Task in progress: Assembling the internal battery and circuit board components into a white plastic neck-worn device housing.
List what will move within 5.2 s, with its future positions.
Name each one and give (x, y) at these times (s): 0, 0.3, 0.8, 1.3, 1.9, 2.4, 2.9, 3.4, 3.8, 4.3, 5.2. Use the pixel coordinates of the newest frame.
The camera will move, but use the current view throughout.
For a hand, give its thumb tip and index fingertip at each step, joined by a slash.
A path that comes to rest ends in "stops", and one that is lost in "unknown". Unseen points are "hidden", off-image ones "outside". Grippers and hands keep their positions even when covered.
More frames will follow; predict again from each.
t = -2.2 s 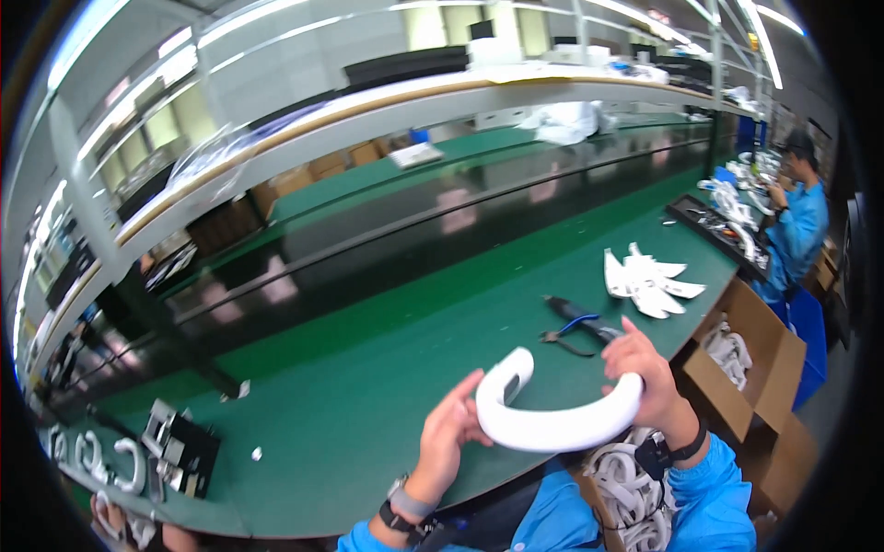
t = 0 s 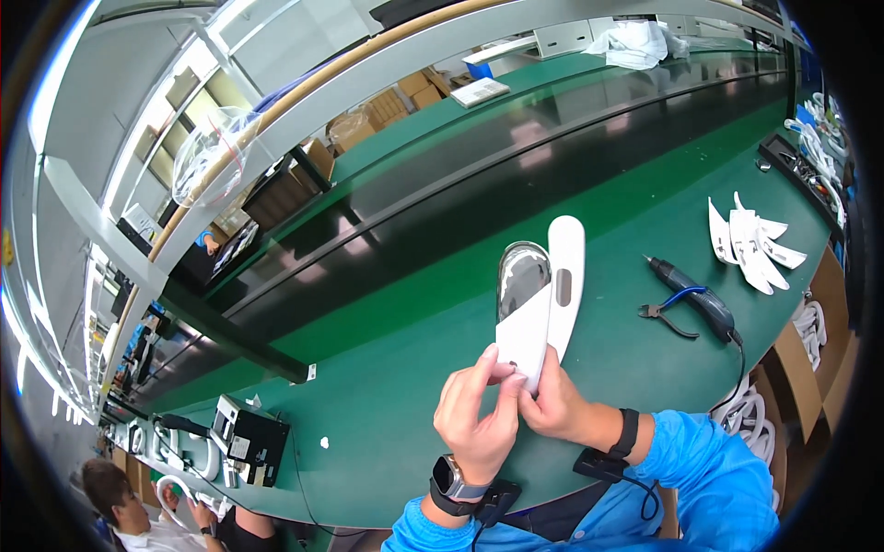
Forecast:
white U-shaped neck device: (541, 331) (562, 327) (564, 307) (580, 318) (566, 297) (480, 374) (472, 411) (458, 420) (422, 442) (409, 455) (487, 512)
curved white cover panel: (522, 335) (543, 334) (566, 324) (598, 319) (580, 299) (498, 379) (473, 427) (460, 435) (441, 448) (426, 465) (658, 495)
tiny sticker: (514, 366) (525, 359) (533, 416) (321, 459) (320, 446) hidden hidden hidden hidden hidden hidden
left hand: (511, 374)/(491, 345) (522, 367)/(481, 335) (518, 411)/(452, 382) (317, 463)/(296, 442) (318, 451)/(308, 433) (359, 440)/(351, 420) (403, 448)/(413, 410) (388, 453)/(406, 426) (342, 445)/(370, 395) (317, 430)/(329, 402) outside
right hand: (509, 388)/(523, 334) (515, 377)/(536, 327) (534, 382)/(543, 333) (571, 363)/(577, 313) (569, 345)/(565, 300) (538, 404)/(502, 383) (528, 439)/(496, 420) (518, 448)/(488, 432) (487, 477)/(460, 454) (481, 505)/(476, 471) (548, 481)/(521, 445)

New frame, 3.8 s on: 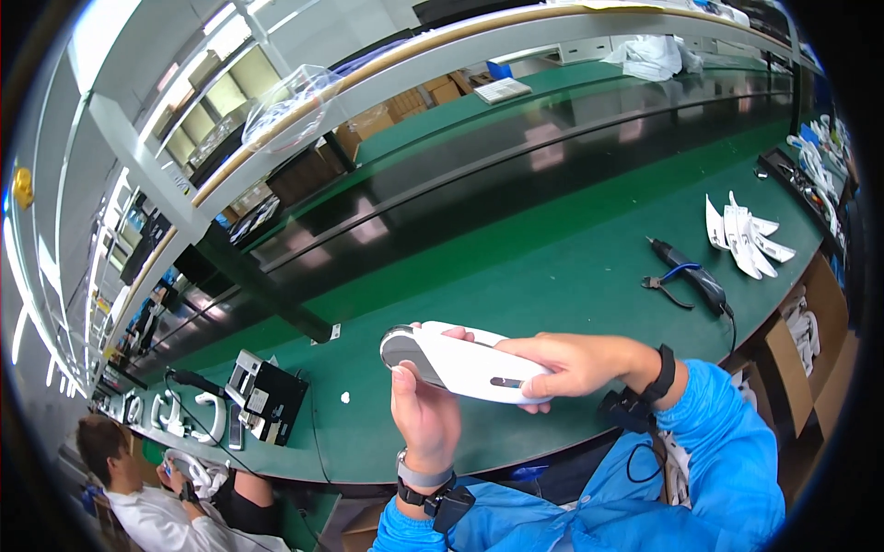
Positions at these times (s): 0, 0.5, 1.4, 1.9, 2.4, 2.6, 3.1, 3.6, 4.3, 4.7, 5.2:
white U-shaped neck device: (463, 364) (447, 382) (524, 423) (562, 376) (532, 327) (517, 323) (551, 308) (561, 314) (545, 316) (558, 318) (478, 274)
curved white cover panel: (479, 370) (462, 392) (672, 395) (454, 430) (504, 339) (524, 336) (505, 315) (506, 316) (483, 329) (493, 325) (490, 279)
left hand: (389, 366)/(414, 325) (366, 351)/(381, 326) (451, 512)/(410, 494) (377, 402)/(389, 387) (441, 258)/(458, 254) (461, 251)/(480, 243) (476, 245)/(480, 238) (479, 235)/(484, 233) (432, 247)/(449, 239) (454, 231)/(464, 229) (410, 228)/(427, 233)
right hand: (520, 395)/(493, 380) (505, 442)/(501, 408) (569, 410)/(547, 371) (522, 418)/(519, 406) (528, 379)/(536, 365) (532, 393)/(537, 372) (529, 360)/(538, 349) (537, 352)/(548, 346) (535, 365)/(548, 352) (539, 347)/(556, 341) (499, 324)/(508, 260)

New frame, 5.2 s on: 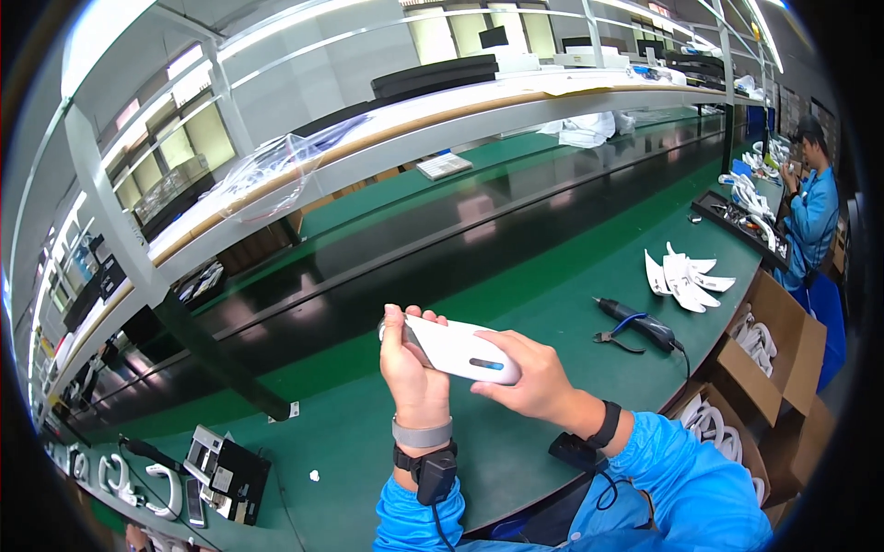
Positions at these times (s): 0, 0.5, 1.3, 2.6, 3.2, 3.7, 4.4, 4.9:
white U-shaped neck device: (453, 348) (465, 345) (440, 347) (420, 352) (420, 353) (424, 352) (430, 352) (422, 356)
curved white cover panel: (466, 352) (478, 348) (474, 352) (561, 327) (558, 320) (562, 323) (554, 342) (550, 341)
left hand: (386, 307)/(401, 312) (396, 304)/(412, 306) (380, 311)/(390, 307) (329, 316)/(345, 317) (330, 317)/(343, 317) (333, 317)/(347, 316) (346, 314)/(357, 312) (361, 311)/(354, 292)
right hand: (476, 392)/(481, 333) (485, 383)/(496, 335) (504, 383)/(508, 338) (589, 369)/(548, 349) (584, 340)/(556, 334) (585, 355)/(557, 338) (568, 367)/(573, 334) (484, 530)/(475, 527)

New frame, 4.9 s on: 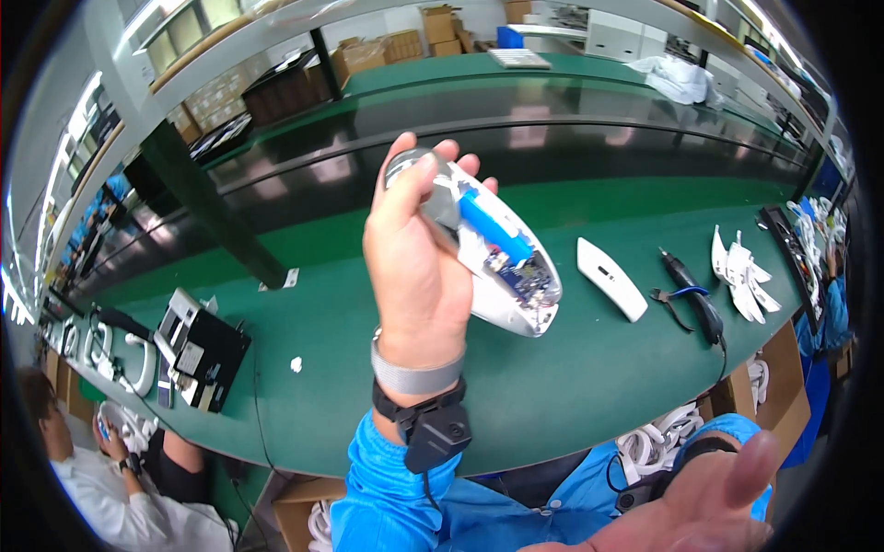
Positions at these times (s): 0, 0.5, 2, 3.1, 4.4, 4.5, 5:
white U-shaped neck device: (490, 251) (491, 258) (507, 405) stops
left hand: (421, 163)/(414, 137) (337, 198)/(338, 186) (495, 449)/(483, 387) (491, 397)/(485, 385) (490, 385)/(481, 380) stops
right hand: outside outside (560, 418)/(565, 371) (546, 417)/(556, 379) (540, 418)/(545, 381) stops

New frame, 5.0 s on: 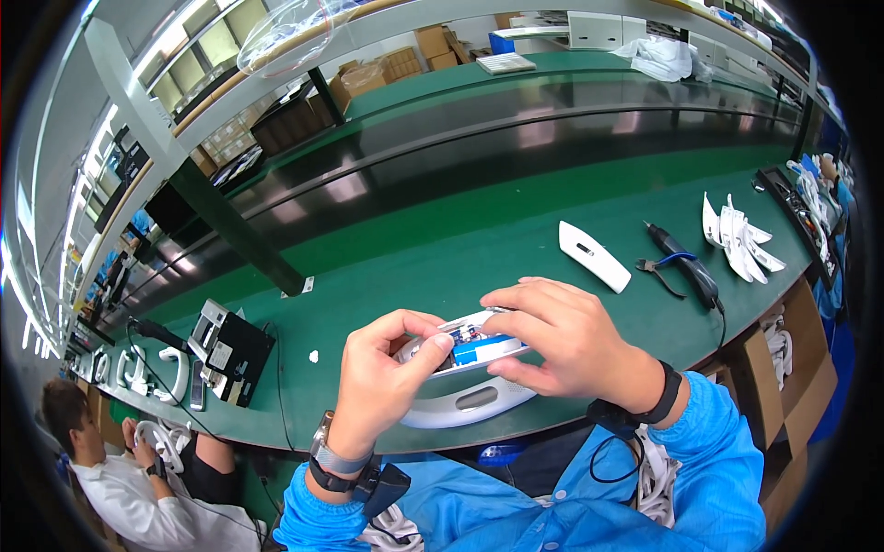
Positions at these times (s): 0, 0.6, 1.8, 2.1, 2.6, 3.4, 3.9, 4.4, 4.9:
white U-shaped neck device: (467, 359) (470, 357) (484, 323) (475, 300) (437, 311) (466, 305) (496, 321) (494, 327) (500, 337)
curved white cover panel: (593, 255) (593, 255) (593, 255) (593, 255) (585, 251) (497, 278) (530, 301) (525, 319) (519, 314)
left hand: (449, 339)/(444, 336) (439, 336)/(440, 331) (444, 305)/(440, 259) (489, 355)/(477, 316) (438, 372)/(434, 339) (517, 370)/(491, 329) (543, 389)/(519, 357) (540, 403)/(519, 375) (550, 400)/(526, 365)
right hand: (496, 365)/(496, 326) (499, 361)/(494, 320) (503, 396)/(490, 367) (484, 368)/(478, 343) (600, 269)/(604, 237) (523, 326)/(513, 279) (556, 344)/(554, 305) (552, 360)/(549, 323) (550, 348)/(551, 302)

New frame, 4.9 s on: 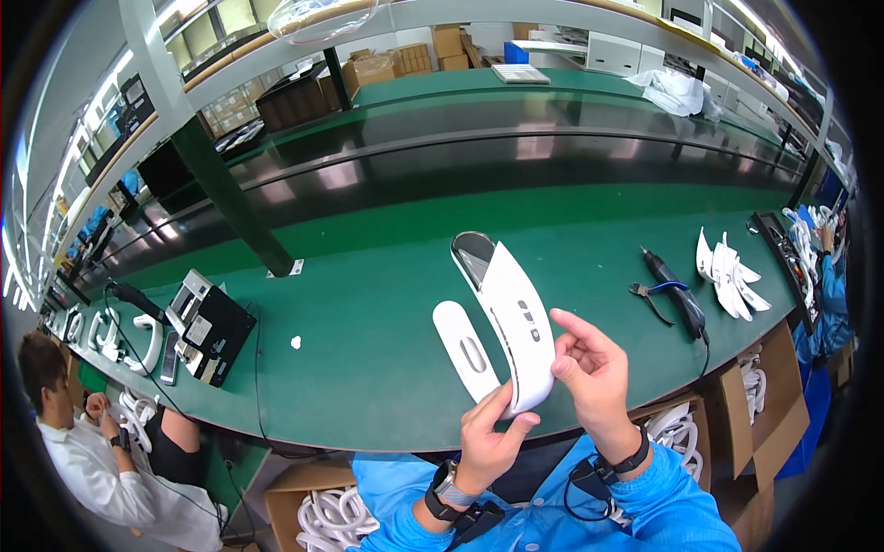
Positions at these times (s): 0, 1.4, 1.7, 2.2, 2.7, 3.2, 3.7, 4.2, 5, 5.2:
white U-shaped neck device: (497, 345) (509, 336) (506, 337) (524, 343) (489, 378) (478, 375) (468, 374) (465, 374) (507, 366) (503, 376)
curved white cover panel: (524, 324) (532, 310) (527, 308) (538, 313) (504, 372) (494, 371) (483, 370) (483, 370) (536, 337) (533, 342)
left hand: (541, 412)/(519, 376) (545, 391)/(529, 349) (546, 389)/(525, 346) (544, 384)/(531, 342) (504, 376)/(487, 283) (494, 374)/(488, 286) (484, 358)/(491, 287) (478, 354)/(490, 291) (516, 413)/(484, 343) (515, 421)/(474, 362)
right hand: (551, 361)/(555, 315) (558, 362)/(563, 305) (557, 358)/(562, 302) (558, 367)/(563, 318) (545, 385)/(506, 338) (542, 382)/(496, 335) (543, 373)/(494, 328) (535, 377)/(488, 335) (551, 388)/(508, 347) (541, 392)/(506, 367)

